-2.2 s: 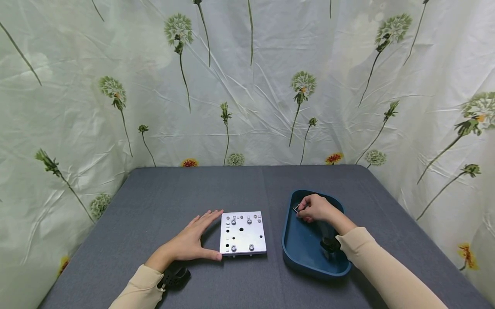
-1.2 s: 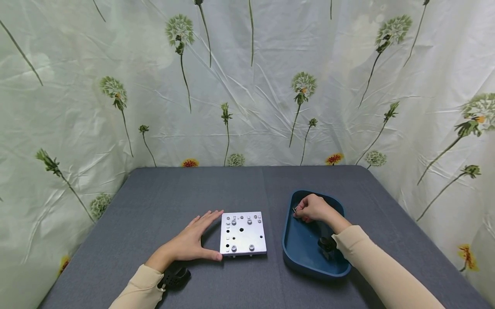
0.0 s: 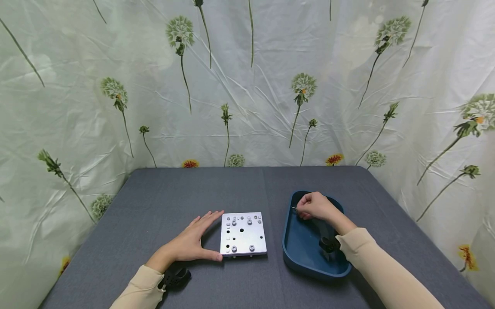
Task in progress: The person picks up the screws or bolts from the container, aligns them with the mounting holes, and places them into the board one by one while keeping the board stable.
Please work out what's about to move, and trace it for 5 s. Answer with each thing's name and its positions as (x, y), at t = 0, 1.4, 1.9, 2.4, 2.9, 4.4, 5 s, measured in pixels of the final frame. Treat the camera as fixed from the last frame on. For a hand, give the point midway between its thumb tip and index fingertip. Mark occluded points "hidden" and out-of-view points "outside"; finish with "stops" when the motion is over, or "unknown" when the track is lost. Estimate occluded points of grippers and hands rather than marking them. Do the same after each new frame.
small silver screw: (295, 208) (294, 204) (294, 203) (288, 202) (281, 203) (265, 219) (262, 227)
right hand: (296, 213) (295, 207) (295, 204) (289, 204) (282, 205) (266, 219) (263, 228)

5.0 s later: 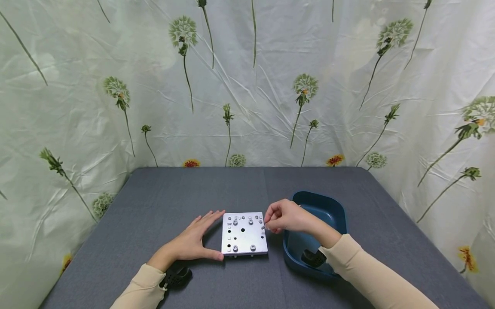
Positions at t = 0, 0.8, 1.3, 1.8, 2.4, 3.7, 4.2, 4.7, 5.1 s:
right hand: (264, 228) (262, 236) (262, 237) (260, 237) (260, 237) (268, 223) (280, 213) (294, 207) (299, 206)

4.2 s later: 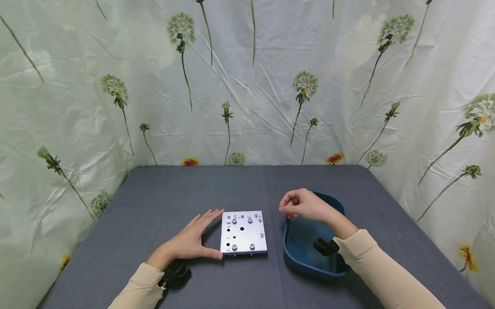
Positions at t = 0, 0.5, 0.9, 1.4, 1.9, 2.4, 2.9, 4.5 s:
right hand: (279, 212) (294, 206) (299, 205) (299, 207) (299, 210) (301, 214) (300, 216) (299, 208)

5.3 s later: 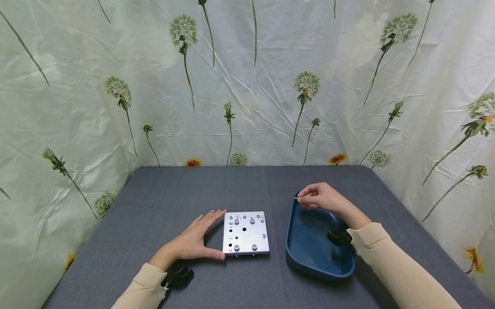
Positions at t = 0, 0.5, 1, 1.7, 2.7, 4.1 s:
small silver screw: (297, 198) (289, 198) (281, 200) (268, 205) (258, 213) (248, 225)
right hand: (296, 201) (290, 201) (281, 202) (269, 207) (258, 216) (249, 226)

